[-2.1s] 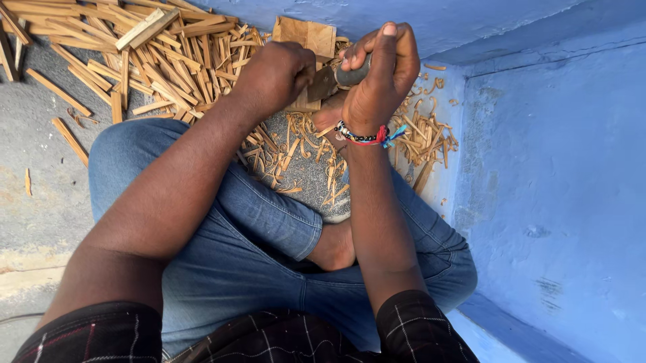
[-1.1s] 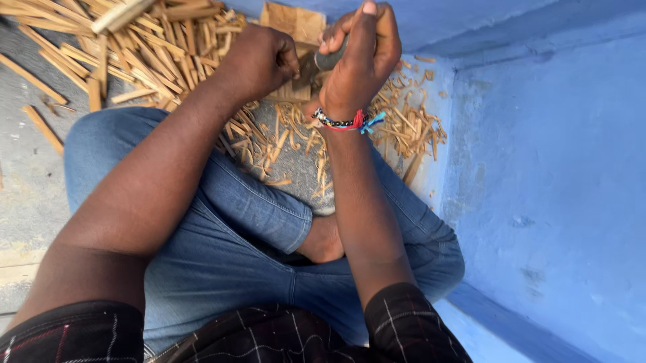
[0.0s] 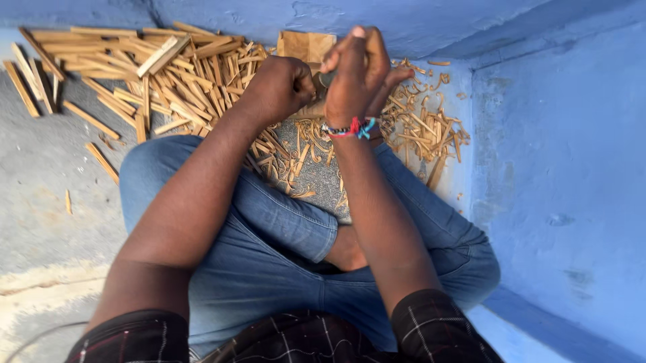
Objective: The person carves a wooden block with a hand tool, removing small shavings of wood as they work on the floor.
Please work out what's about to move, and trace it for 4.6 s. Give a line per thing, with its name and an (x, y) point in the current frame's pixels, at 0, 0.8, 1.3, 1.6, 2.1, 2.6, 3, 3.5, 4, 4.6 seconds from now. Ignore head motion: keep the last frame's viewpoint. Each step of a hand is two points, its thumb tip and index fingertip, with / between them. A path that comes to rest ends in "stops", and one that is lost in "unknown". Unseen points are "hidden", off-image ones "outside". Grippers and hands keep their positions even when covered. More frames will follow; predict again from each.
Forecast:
wide flat chisel with grey handle: (325, 79) (334, 103) (346, 127) (341, 121) (329, 124) (365, 129) (401, 140) (489, 186) (397, 143) (390, 148)
short thin wooden stick: hidden (300, 81) (309, 88) (319, 103) (303, 135) (285, 169) (297, 168) (311, 167) hidden hidden
left hand: (308, 94)/(304, 94) (290, 61)/(288, 59) (290, 74)/(292, 73) (303, 91)/(305, 84) (421, 113)/(425, 95) (301, 162)/(295, 144) (294, 169)/(295, 145) (304, 185)/(310, 156) (291, 168)/(293, 138) (126, 23)/(120, 11)
right hand: (363, 25)/(347, 47) (378, 79)/(358, 90) (373, 142)/(362, 132) (357, 146)/(351, 128) (341, 158)/(345, 135) (372, 142)/(370, 137) (404, 149)/(404, 145) (459, 177)/(454, 179) (376, 155)/(375, 155) (378, 161)/(374, 164)

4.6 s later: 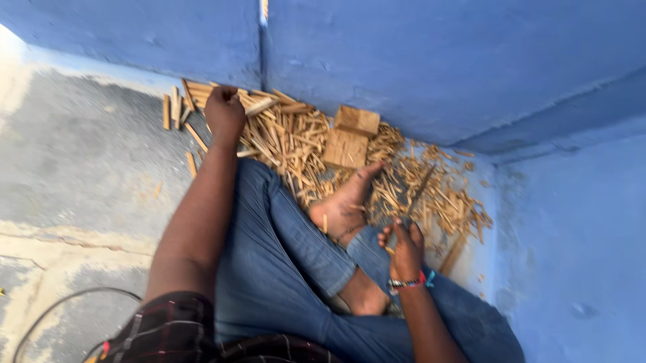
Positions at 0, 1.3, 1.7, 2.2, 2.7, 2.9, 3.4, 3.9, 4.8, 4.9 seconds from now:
wide flat chisel with grey handle: (408, 210) (401, 212) (398, 216) (400, 206) (444, 217) (467, 218) (418, 212) (403, 210) (383, 212) (382, 213)
pale thin wooden stick: (258, 106) hidden (274, 102) (321, 131) (346, 166) (341, 157) (342, 155) (343, 151) (345, 145) (345, 147)
left hand: (237, 96)/(236, 89) (251, 129)/(250, 125) (265, 120)/(271, 122) (316, 139)/(321, 146) (330, 171)/(330, 165) (325, 166)/(323, 159) (335, 165)/(331, 160) (336, 166)/(335, 162) (328, 168)/(336, 153) (326, 165)/(337, 152)
right hand: (397, 219)/(393, 222) (393, 227)/(388, 231) (391, 225)/(390, 226) (394, 220)/(391, 221) (430, 220)/(430, 222) (448, 222)/(445, 224) (402, 221)/(403, 220) (387, 224)/(388, 225) (372, 227)/(370, 229) (371, 229)/(369, 230)

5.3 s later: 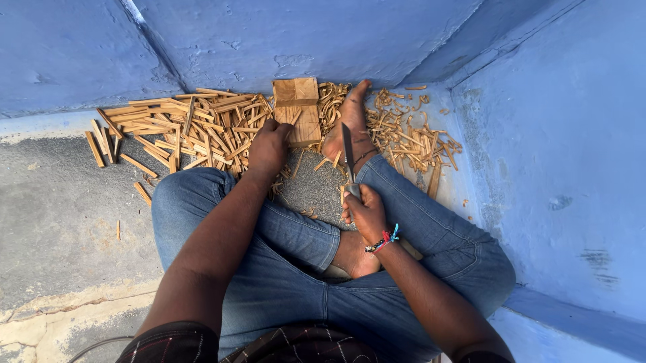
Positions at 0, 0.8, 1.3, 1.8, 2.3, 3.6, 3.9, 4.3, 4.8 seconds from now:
wide flat chisel with grey handle: (351, 172) (334, 172) (317, 155) (314, 170) (317, 185) (310, 160) (307, 152) (323, 134) (351, 154)
left hand: (284, 141)/(291, 127) (286, 142)/(293, 127) (289, 143)/(295, 128) (294, 142)/(296, 130) (315, 159)/(319, 154) (339, 157)/(330, 159) (338, 143)/(331, 149) (281, 93)/(288, 101) (273, 128)/(275, 115)
right hand: (345, 193)/(344, 194) (341, 189)/(330, 190) (312, 176)/(320, 172) (313, 187)/(314, 178) (314, 201)/(323, 182) (309, 180)/(310, 182) (308, 173)/(307, 174) (322, 154)/(332, 132) (347, 175)/(357, 153)

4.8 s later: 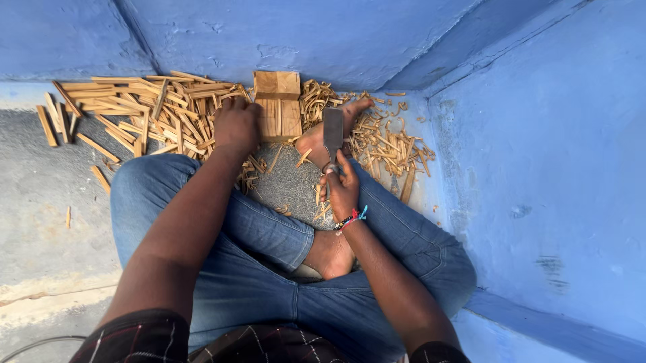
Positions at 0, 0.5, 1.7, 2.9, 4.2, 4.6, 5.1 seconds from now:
wide flat chisel with grey handle: (333, 153) (322, 153) (295, 178) (325, 139) (307, 169) (293, 172) (291, 155)
left hand: (256, 121)/(258, 109) (287, 150)/(292, 128) (324, 185)/(319, 185) (254, 95)/(261, 100) (279, 136)/(282, 126) (323, 175)/(317, 176) (322, 153)/(318, 158)
right hand: (328, 173)/(338, 152) (319, 175)/(326, 151) (296, 204)/(297, 203) (317, 166)/(331, 142) (304, 188)/(311, 167) (293, 198)/(293, 200) (292, 176)/(291, 181)

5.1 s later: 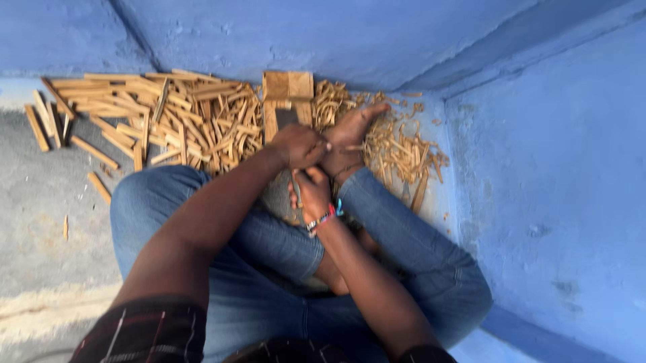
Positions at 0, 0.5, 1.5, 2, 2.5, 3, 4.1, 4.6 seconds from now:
wide flat chisel with grey handle: (293, 148) (290, 135) (321, 158) (311, 168) (298, 169) (294, 141) (317, 163) (298, 167)
left hand: (327, 149)/(321, 151) (328, 137)/(317, 142) (283, 126)/(287, 120) (294, 132)/(299, 114) (330, 162)/(320, 166) (328, 122)/(327, 123) (282, 127)/(282, 123) (332, 171)/(323, 175)
right hand: (293, 171)/(292, 176) (292, 161)/(292, 164) (323, 177)/(326, 155) (312, 187)/(316, 164) (303, 192)/(301, 191) (298, 152)/(295, 150) (315, 178)/(321, 158) (301, 193)/(301, 195)

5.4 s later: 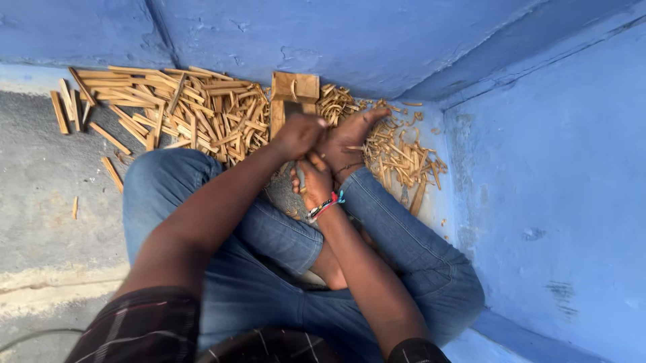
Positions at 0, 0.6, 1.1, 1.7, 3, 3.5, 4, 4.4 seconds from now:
wide flat chisel with grey handle: (297, 141) (329, 151) (307, 159) (291, 152) (347, 147) (342, 149) (305, 168) (291, 163)
left hand: (323, 122)/(320, 128) (290, 132)/(288, 104) (275, 125)/(278, 115) (278, 116)/(283, 106) (271, 122)/(281, 116) (271, 125)/(279, 113) (276, 119)/(283, 102) (275, 117)/(285, 104)
right hand: (297, 154)/(296, 152) (324, 168)/(331, 148) (308, 177)/(311, 156) (292, 163)/(293, 146) (348, 171)/(352, 150) (339, 171)/(345, 150) (310, 188)/(309, 170) (295, 177)/(295, 161)

